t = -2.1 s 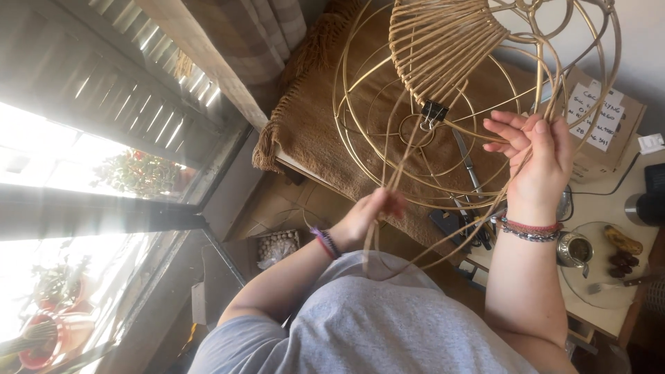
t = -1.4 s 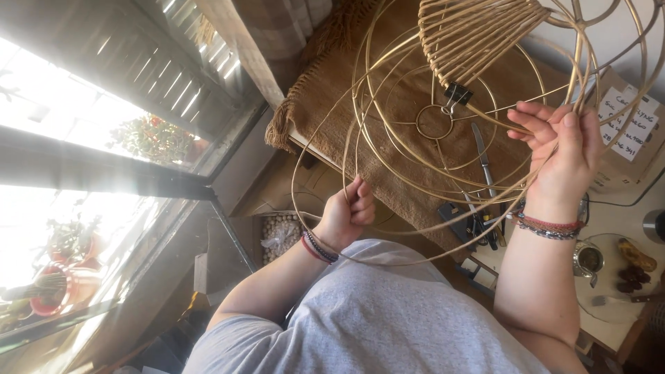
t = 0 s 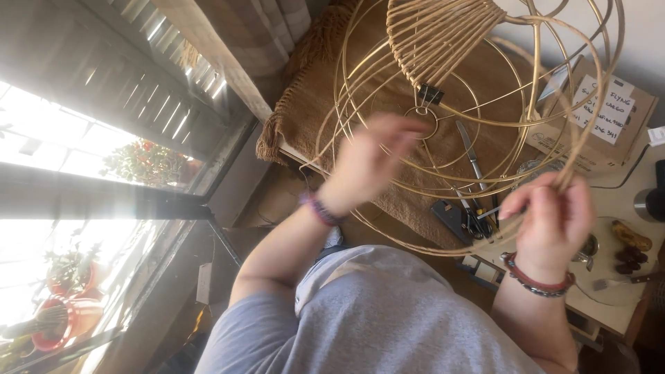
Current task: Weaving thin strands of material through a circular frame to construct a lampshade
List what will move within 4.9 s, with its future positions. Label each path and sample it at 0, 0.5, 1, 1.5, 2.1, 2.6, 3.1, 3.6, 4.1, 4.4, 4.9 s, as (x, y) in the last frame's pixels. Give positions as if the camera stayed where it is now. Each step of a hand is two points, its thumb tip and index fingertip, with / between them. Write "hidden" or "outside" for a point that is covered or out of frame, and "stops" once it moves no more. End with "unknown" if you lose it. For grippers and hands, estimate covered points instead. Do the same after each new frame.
long tan weaving strand: (457, 250) (563, 202) (511, 176) (540, 252) (442, 262) (500, 224) (508, 239) (497, 183) (504, 198) (454, 262) (528, 243)
left hand: (405, 138)/(422, 123) (553, 209)/(553, 217) (533, 84)/(586, 87) (489, 250)/(511, 232) (462, 260)/(469, 251) (435, 231)/(434, 238) (448, 247)/(438, 254) (502, 211)/(486, 206) (426, 208)/(424, 208) (477, 202)/(499, 153) (421, 232)/(431, 220)
right hand: (541, 185)/(534, 188) outside/(561, 112) (497, 215)/(483, 224) outside outside outside/(631, 177) outside/(630, 172) (455, 257)/(437, 255) outside (489, 223)/(472, 237) outside/(655, 181)

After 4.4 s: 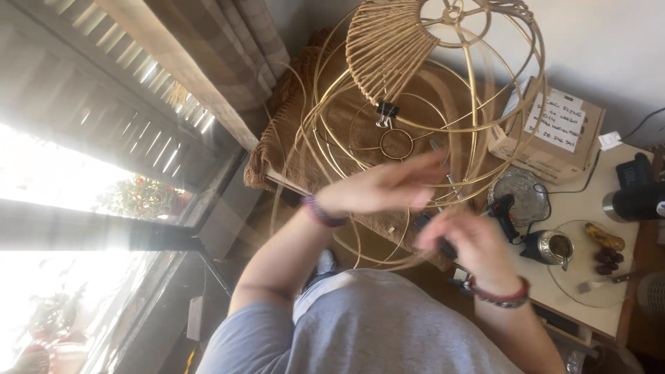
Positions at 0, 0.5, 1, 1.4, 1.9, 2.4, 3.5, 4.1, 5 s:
long tan weaving strand: (416, 258) (482, 237) (454, 240) (456, 173) (463, 171) (464, 206) (415, 249) (402, 154) (340, 125)
left hand: (422, 196)/(445, 156) (390, 236)/(401, 226) (400, 252)/(383, 257) (452, 183)/(460, 208) (433, 162)/(459, 147) (465, 248)/(431, 246) (422, 211)/(433, 198) (399, 156)/(409, 141) (449, 39)/(436, 57)
right hand: (446, 220)/(432, 235) (595, 169)/(571, 170) (587, 168)/(547, 158) (444, 213)/(420, 205) (463, 187)/(449, 188) (544, 133)/(486, 146) (458, 212)/(441, 220) (432, 150)/(430, 127) (455, 50)/(451, 50)

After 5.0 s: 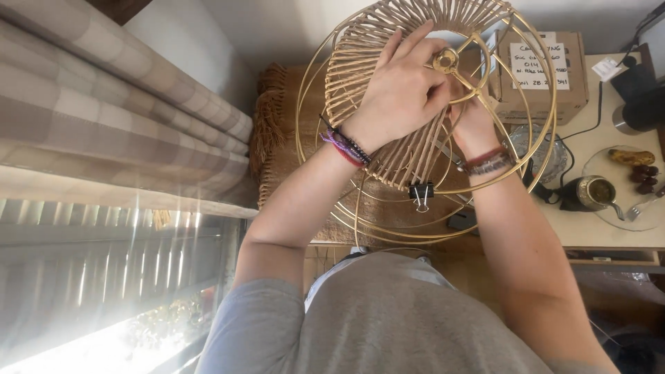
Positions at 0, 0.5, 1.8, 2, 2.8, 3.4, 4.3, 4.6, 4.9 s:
long tan weaving strand: (359, 203) (436, 112) (419, 149) (423, 152) (436, 137) (442, 178) (487, 184) (538, 202) (529, 232)
black binder clip: (421, 192) (421, 192) (543, 145) (555, 111) (562, 62) stops
left hand: (451, 84)/(439, 102) (466, 76)/(445, 91) (449, 90)/(436, 109) (455, 92)/(443, 109) (462, 71)/(459, 83) (444, 227)/(438, 240) (440, 183)/(454, 197) (452, 191)/(462, 211) (460, 200)/(473, 217)
right hand: (446, 75)/(437, 73) (412, 122)/(410, 119) (552, 150)/(560, 175) (567, 116)/(569, 146) (432, 183)/(459, 186) (434, 177)/(454, 178) (488, 125)/(489, 106) (539, 140)/(549, 104) (525, 194)/(521, 179)

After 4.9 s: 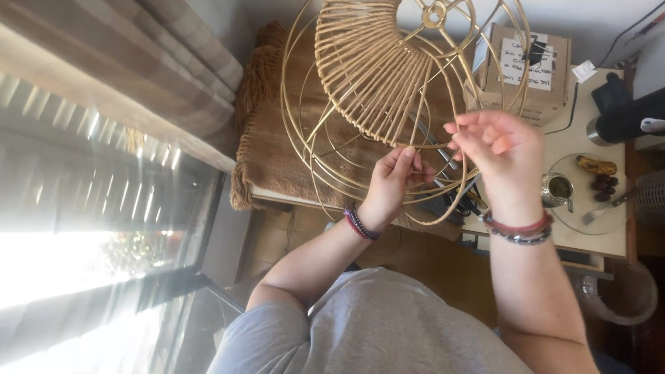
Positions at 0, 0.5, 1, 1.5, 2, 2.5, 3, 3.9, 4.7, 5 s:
long tan weaving strand: (461, 177) (419, 214) (422, 108) (434, 88) (451, 93) (446, 108) (412, 120) (425, 99) (415, 129) (419, 134)
left hand: (410, 148)/(419, 166) (406, 138)/(417, 158) (402, 131)/(415, 151) (399, 123)/(409, 144) (399, 130)/(406, 151) (398, 129)/(406, 151) (397, 130)/(405, 151) (396, 130)/(402, 152) (395, 135)/(402, 158) (398, 138)/(403, 161)
right hand: (457, 130)/(457, 117) (431, 252)/(438, 263) (419, 142)/(432, 153) (436, 120)/(418, 118) (436, 131)/(418, 126) (435, 147)/(415, 150) (419, 157)/(415, 185) (433, 127)/(424, 117) (416, 214)/(423, 214) (417, 193)/(421, 199)

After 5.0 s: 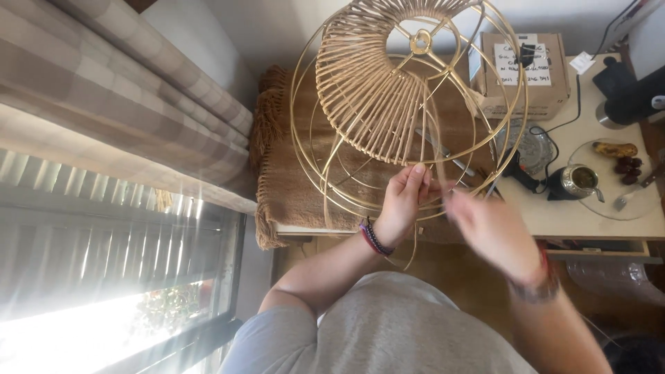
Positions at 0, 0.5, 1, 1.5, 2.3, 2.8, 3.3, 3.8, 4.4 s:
long tan weaving strand: (439, 156) (422, 155) (435, 154) (431, 151) (440, 144) (436, 154) (421, 160) (426, 156) (437, 155)
right hand: (448, 212)/(452, 217) (445, 217)/(449, 222) (445, 234)/(446, 244) (449, 243)/(450, 249) (448, 182)/(439, 196) (450, 194)/(443, 213) (443, 226)/(442, 232) (444, 236)/(445, 248) (441, 201)/(441, 189)

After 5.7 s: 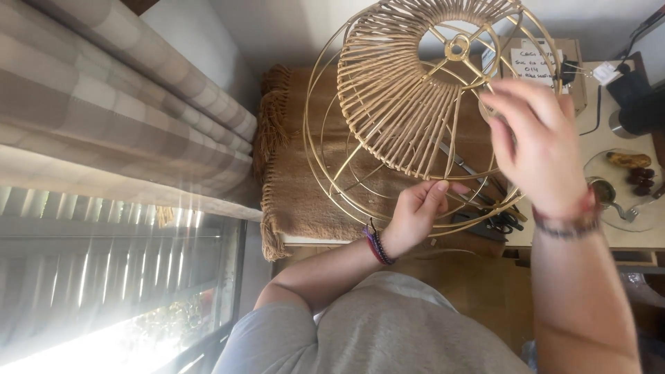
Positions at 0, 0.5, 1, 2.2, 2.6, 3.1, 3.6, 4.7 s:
long tan weaving strand: (454, 140) (451, 123) (450, 132) (442, 147) (430, 190) (429, 185) (430, 178) (558, 119)
left hand: (443, 184)/(463, 191) (426, 161)/(456, 181) (443, 179)/(462, 192) (426, 184)/(419, 197) (468, 60)/(448, 84) (472, 64)/(456, 88) (466, 57)/(460, 66) (449, 176)/(428, 172)
right hand: (488, 122)/(481, 103) (461, 79)/(461, 70) (462, 77)/(461, 66) (425, 173)/(427, 176) (439, 128)/(434, 132) (452, 64)/(452, 74) (460, 172)/(472, 153) (456, 168)/(461, 157)

